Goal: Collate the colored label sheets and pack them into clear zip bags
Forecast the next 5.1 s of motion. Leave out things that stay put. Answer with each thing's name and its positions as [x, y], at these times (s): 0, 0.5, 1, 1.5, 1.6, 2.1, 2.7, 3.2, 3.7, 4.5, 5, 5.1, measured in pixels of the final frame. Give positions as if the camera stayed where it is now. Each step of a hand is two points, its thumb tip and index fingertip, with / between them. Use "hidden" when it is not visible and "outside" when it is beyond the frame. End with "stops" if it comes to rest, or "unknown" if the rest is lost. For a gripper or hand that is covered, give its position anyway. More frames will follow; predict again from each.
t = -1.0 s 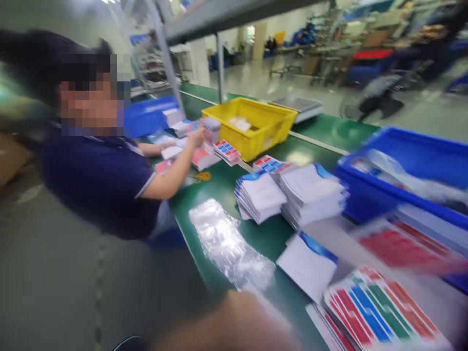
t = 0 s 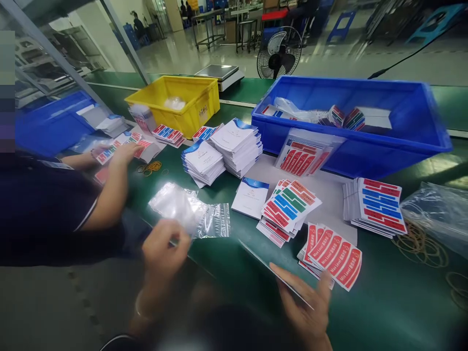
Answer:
stack of label sheets with booklet: [276, 276] [275, 261] [265, 273] [255, 266] [257, 267] [256, 264] [256, 264] [255, 249] [259, 271] [256, 281] [258, 269] [259, 269]
clear zip bag: [178, 213] [228, 232] [231, 234] [230, 236] [232, 238] [243, 251] [256, 264] [256, 248] [259, 268] [257, 278] [259, 266] [260, 266]
left hand: [185, 230]/[185, 240] [234, 248]/[234, 256] [240, 253]/[241, 258] [244, 261]/[242, 267] [244, 262]/[242, 269] [252, 266]/[250, 275] [267, 260]/[270, 243] [258, 227]/[255, 230] [262, 243]/[258, 245] [266, 253]/[264, 256] [259, 241]/[255, 241] [258, 240]/[253, 240]
right hand: [276, 279]/[282, 258] [279, 275]/[275, 281] [270, 276]/[261, 273] [261, 269]/[250, 272] [265, 274]/[252, 271] [273, 270]/[264, 248] [270, 261]/[271, 265] [285, 246]/[284, 252] [280, 253]/[280, 262] [272, 256]/[269, 261] [284, 252]/[282, 258] [286, 252]/[284, 258]

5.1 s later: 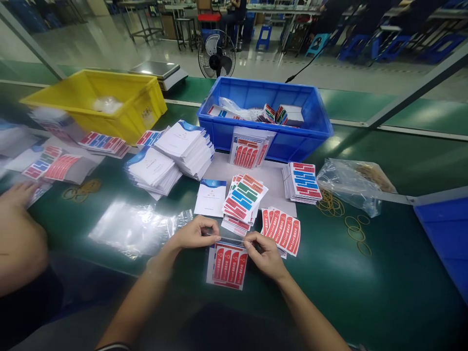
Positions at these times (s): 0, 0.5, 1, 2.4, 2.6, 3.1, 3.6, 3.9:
stack of label sheets with booklet: [227, 265] [226, 265] [223, 275] [243, 154] stops
clear zip bag: [227, 262] [226, 262] [223, 273] [244, 150] stops
white and blue booklet: [211, 197] [211, 197] [211, 197] [208, 198] [207, 198] [198, 197] [202, 200] [202, 200]
left hand: [220, 239]/[216, 241] [221, 242]/[219, 243] [227, 248]/[227, 250] [181, 192]/[186, 198] [184, 193]/[188, 197] [187, 197]/[194, 191] [189, 197]/[197, 191] [190, 198]/[197, 192]
right hand: [245, 242]/[245, 248] [242, 243]/[242, 248] [232, 248]/[234, 256] [207, 218]/[201, 207] [209, 212]/[203, 209] [245, 191]/[254, 176] [258, 192]/[265, 190] [256, 192]/[262, 191]

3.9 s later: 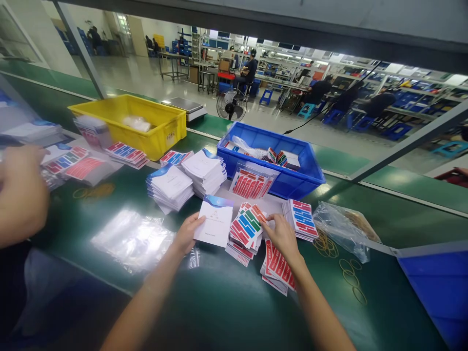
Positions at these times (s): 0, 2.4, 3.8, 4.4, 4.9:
white and blue booklet: [214, 220] [229, 248] [226, 243] stops
multicolored label sheet: [248, 224] [219, 232] [229, 238] stops
left hand: [207, 216]/[211, 212] [225, 241]/[219, 227] [226, 240]/[229, 233] stops
right hand: [262, 221]/[267, 221] [291, 258]/[299, 242] [286, 286]/[292, 275] [288, 287]/[292, 274] [288, 285]/[293, 280]

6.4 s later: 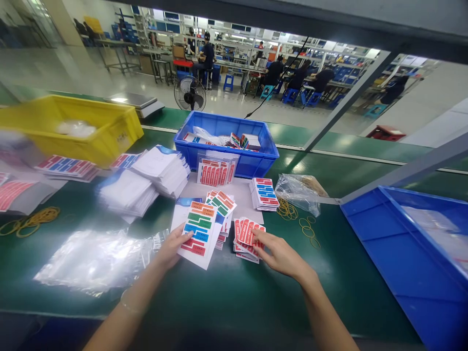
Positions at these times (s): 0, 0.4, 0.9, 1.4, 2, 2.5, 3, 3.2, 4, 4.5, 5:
white and blue booklet: [193, 234] [194, 233] [206, 245] [205, 256] [203, 270] [205, 270] [211, 270] [211, 269] [213, 270] [211, 272] [217, 276]
multicolored label sheet: [197, 229] [198, 228] [202, 238] hidden hidden hidden hidden hidden hidden hidden hidden
red label sheet: [251, 233] [251, 233] [250, 238] [229, 252] [203, 268] [205, 268] [210, 268] [211, 267] [212, 268] [211, 270] [216, 274]
right hand: [256, 246]/[251, 247] [254, 244]/[253, 249] [257, 249]/[252, 244] [223, 269]/[226, 251] [236, 255]/[233, 241] [232, 264]/[229, 245] [238, 263]/[240, 243] [237, 266]/[239, 244] [213, 281]/[210, 259] [219, 274]/[212, 258] [225, 278]/[218, 274]

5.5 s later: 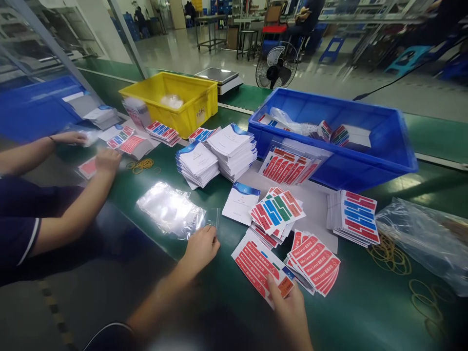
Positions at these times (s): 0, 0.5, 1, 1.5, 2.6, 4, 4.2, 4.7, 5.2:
white and blue booklet: [262, 261] [249, 263] [235, 265] [235, 263] [233, 265] [236, 277] [228, 286] [233, 282] [233, 277]
red label sheet: [260, 270] [247, 270] [235, 279] [236, 277] [234, 275] [244, 265] hidden hidden hidden
clear zip bag: [197, 222] [198, 226] [222, 244] [230, 245] [221, 250] [176, 212] [194, 223] [193, 242] [193, 242]
left hand: [214, 237]/[215, 241] [212, 245]/[212, 241] [236, 273]/[232, 280] [236, 272]/[237, 277] [233, 278]/[232, 284] [173, 230]/[173, 237] [203, 240]/[202, 237] [218, 293]/[227, 285] [221, 294]/[232, 293]
right hand: [270, 275]/[270, 270] [258, 275]/[253, 264] [240, 274]/[234, 271] [240, 273]/[237, 278] [240, 272]/[240, 287] [258, 283]/[273, 255] [254, 278]/[251, 269] [258, 275]/[252, 267] [253, 284]/[243, 268]

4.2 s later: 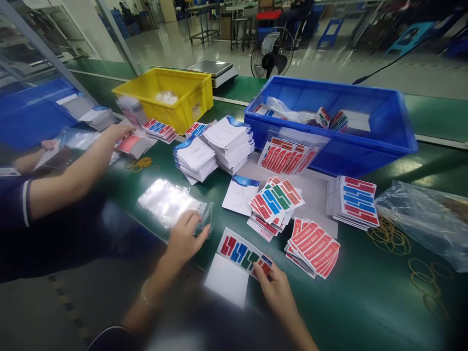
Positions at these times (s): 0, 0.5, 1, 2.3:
white and blue booklet: [230, 274] [235, 270] [235, 265] [249, 258]
clear zip bag: [195, 216] [194, 234] [194, 234] [204, 232]
left hand: [204, 232]/[203, 228] [221, 281]/[230, 272] [224, 281]/[235, 279] [223, 244]/[224, 250]

